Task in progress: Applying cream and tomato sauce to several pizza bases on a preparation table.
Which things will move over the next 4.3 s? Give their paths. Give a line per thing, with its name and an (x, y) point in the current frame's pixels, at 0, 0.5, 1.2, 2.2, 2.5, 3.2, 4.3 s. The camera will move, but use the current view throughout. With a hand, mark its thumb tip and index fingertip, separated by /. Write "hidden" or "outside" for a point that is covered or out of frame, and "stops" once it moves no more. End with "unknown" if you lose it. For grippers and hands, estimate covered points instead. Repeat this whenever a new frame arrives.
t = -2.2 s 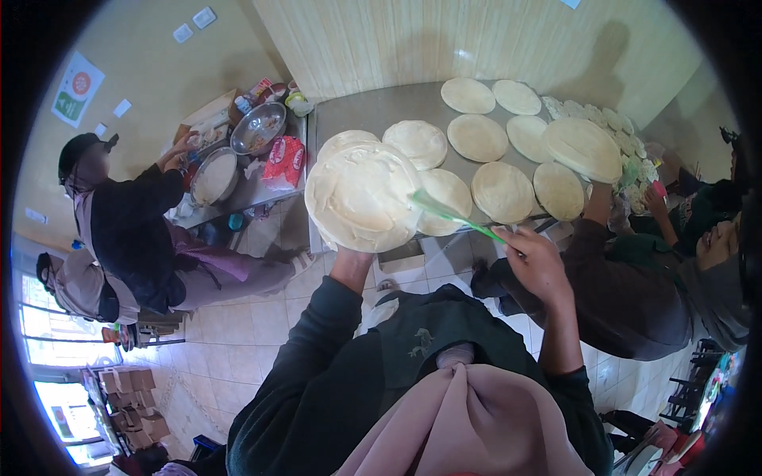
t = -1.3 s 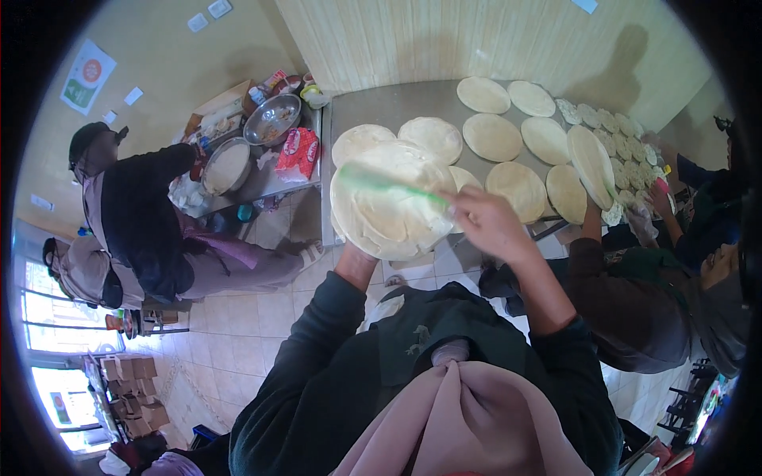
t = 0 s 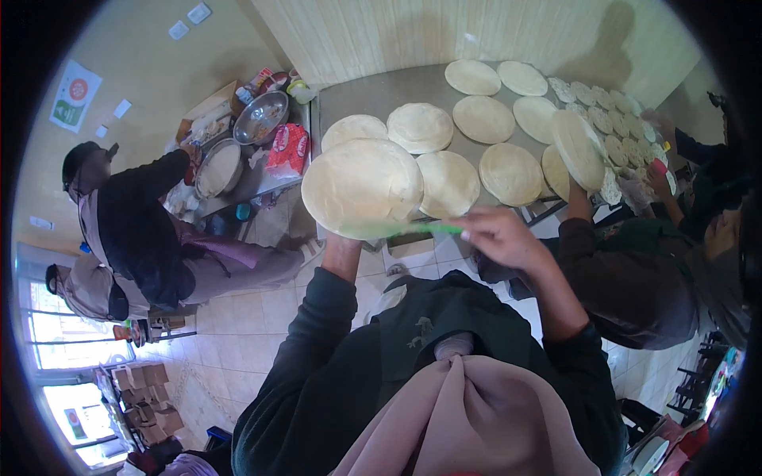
round pizza base with cream: (362, 188) hidden hidden hidden hidden hidden (350, 94)
green spatula: (411, 227) (422, 235) (397, 219) (396, 148) (380, 213) (427, 178) (478, 174)
right hand: (470, 235)/(448, 220) (478, 234)/(460, 220) (456, 234)/(439, 214) (443, 180)/(433, 161) (441, 238)/(428, 216) (473, 209)/(461, 187) (490, 209)/(494, 192)

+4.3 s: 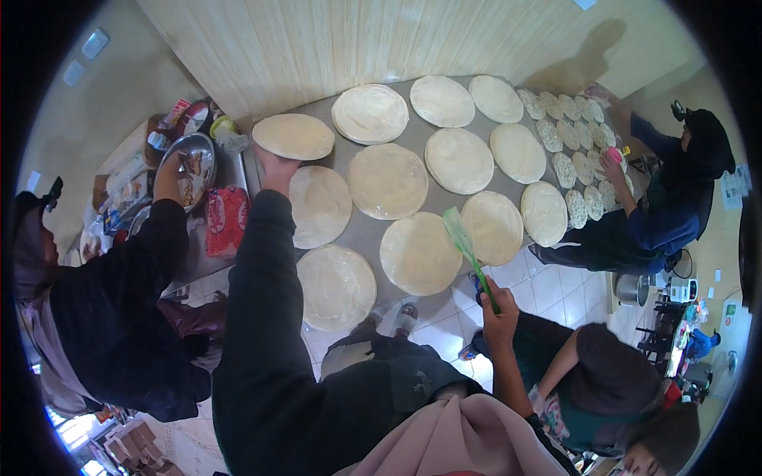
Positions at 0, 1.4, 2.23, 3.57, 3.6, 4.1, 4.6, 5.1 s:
green spatula: (470, 256) (536, 331) (618, 361) (675, 263) (674, 263) (684, 264) (676, 234) (680, 233)
left hand: (260, 130)/(283, 116) (469, 223)/(457, 202) (610, 308)/(607, 301) (662, 259)/(659, 258) (663, 255)/(661, 253) (675, 236)/(673, 233) (663, 212)/(659, 208) (656, 203)/(650, 202)
right hand: (485, 297)/(489, 278) (526, 358)/(534, 350) (604, 374)/(608, 371) (671, 277)/(672, 276) (670, 274)/(671, 274) (682, 271)/(682, 270) (678, 239)/(677, 238) (668, 224)/(665, 223)

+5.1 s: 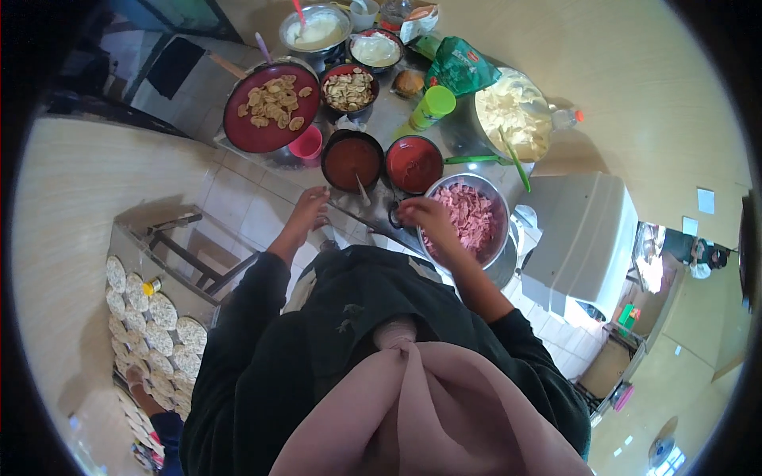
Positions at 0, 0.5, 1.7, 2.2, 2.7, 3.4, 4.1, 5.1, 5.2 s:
black bowl of tomato sauce: (352, 161) (353, 161) (277, 346) (320, 456) outside outside outside outside (185, 475)
metal spoon: (362, 189) (364, 191) (301, 321) (316, 432) outside outside outside outside outside
left hand: (326, 193)/(323, 189) (297, 216)/(295, 212) (267, 359)/(263, 332) (325, 460)/(315, 443) outside outside outside outside/(188, 468) (184, 475)/(183, 465)
right hand: (409, 210)/(402, 207) (371, 184)/(368, 189) (293, 312)/(304, 303) (307, 433)/(310, 424) outside outside outside outside outside

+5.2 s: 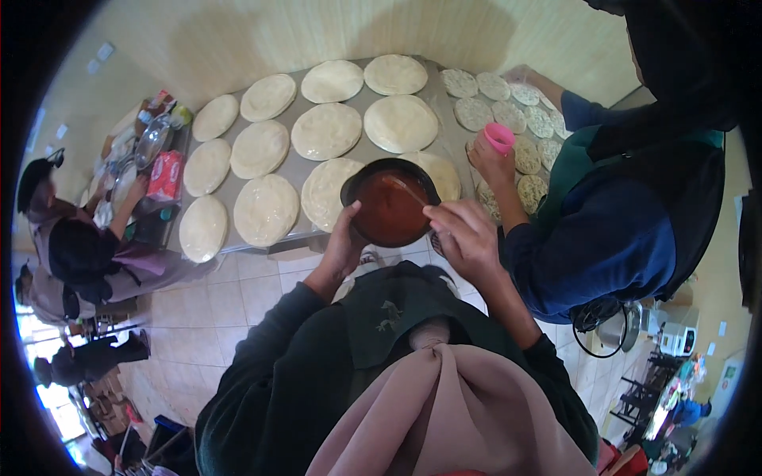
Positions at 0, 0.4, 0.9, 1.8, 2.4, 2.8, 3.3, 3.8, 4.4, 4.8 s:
black bowl of tomato sauce: (391, 202) (397, 179) (395, 181) (377, 178) (393, 175) (379, 177) (369, 177) (396, 175) (373, 180) (374, 175)
metal spoon: (414, 196) (432, 190) (440, 182) (454, 181) (422, 177) (441, 172) (451, 178) (429, 179) (446, 185) (445, 173)
left hand: (355, 202)/(374, 196) (365, 176)/(378, 174) (367, 179)/(376, 178) (351, 178)/(359, 179) (367, 174)/(373, 170) (352, 176)/(360, 176) (343, 176)/(352, 178) (369, 171)/(378, 173) (348, 178)/(356, 181) (347, 174)/(353, 178)
right hand: (437, 225)/(433, 212) (451, 191)/(444, 188) (471, 193)/(464, 188) (473, 195)/(469, 190) (451, 184)/(442, 182) (474, 184)/(467, 182) (471, 192)/(466, 188) (448, 190)/(443, 186) (466, 195)/(462, 192) (464, 186)/(459, 181)

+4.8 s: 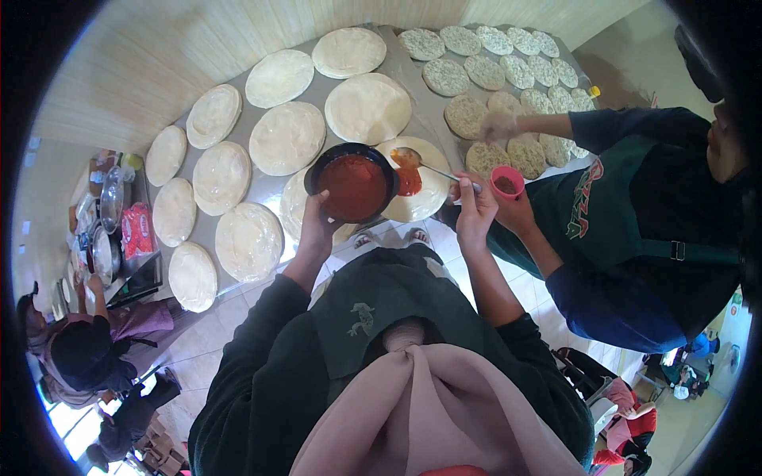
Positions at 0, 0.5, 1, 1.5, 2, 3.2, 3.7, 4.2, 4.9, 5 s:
black bowl of tomato sauce: (352, 183) (363, 161) (339, 148) (338, 142) (354, 126) (352, 127) (337, 138) (339, 132) (336, 96) (334, 93)
metal spoon: (435, 169) (402, 158) (394, 106) (385, 102) (393, 110) (393, 120) (392, 96) (376, 103) (376, 62) (375, 46)
left hand: (323, 192)/(330, 190) (338, 170)/(339, 167) (316, 162)/(320, 161) (315, 155)/(320, 153) (332, 139)/(334, 140) (329, 142)/(331, 139) (318, 153)/(320, 154) (320, 147)/(322, 146) (318, 106)/(319, 110) (317, 103)/(317, 107)
right hand: (459, 181)/(452, 176) (430, 165)/(422, 161) (425, 109)/(416, 107) (411, 109)/(404, 104) (422, 112)/(413, 110) (410, 123)/(405, 119) (418, 101)/(411, 97) (403, 112)/(396, 107) (407, 61)/(399, 61) (398, 48)/(393, 47)

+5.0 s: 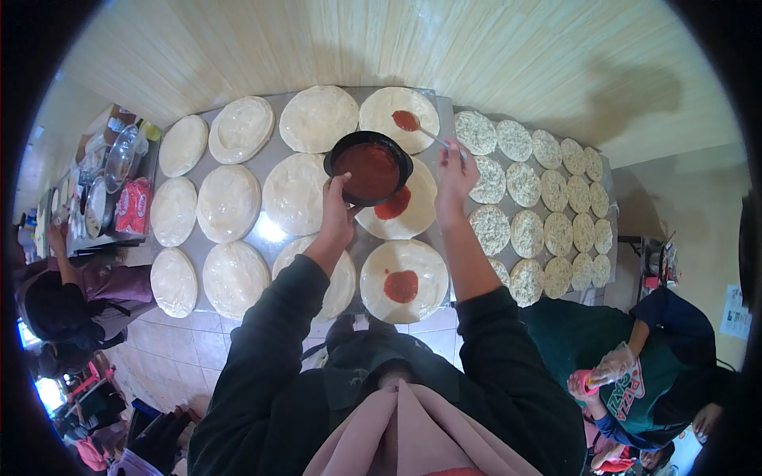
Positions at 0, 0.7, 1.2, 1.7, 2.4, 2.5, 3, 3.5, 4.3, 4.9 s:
black bowl of tomato sauce: (368, 168) (382, 148) (373, 149) (369, 152) (368, 154) (386, 156) (363, 160) (356, 176) (301, 176) (314, 159)
metal spoon: (429, 133) (417, 153) (425, 130) (413, 137) (422, 138) (451, 119) (411, 147) (395, 170) (338, 107) (352, 150)
left hand: (346, 176)/(346, 174) (363, 154)/(357, 154) (352, 155)/(349, 155) (349, 157)/(345, 158) (361, 175)/(362, 159) (368, 160)/(360, 158) (348, 178)/(346, 170) (335, 186)/(332, 183) (282, 189)/(284, 186) (291, 170)/(294, 169)
right hand: (452, 146)/(446, 141) (432, 160)/(428, 155) (454, 140)/(448, 137) (434, 152)/(433, 144) (433, 155)/(433, 146) (472, 129)/(466, 122) (433, 164)/(426, 154) (423, 176)/(416, 172) (352, 115)/(348, 109) (371, 154)/(367, 149)

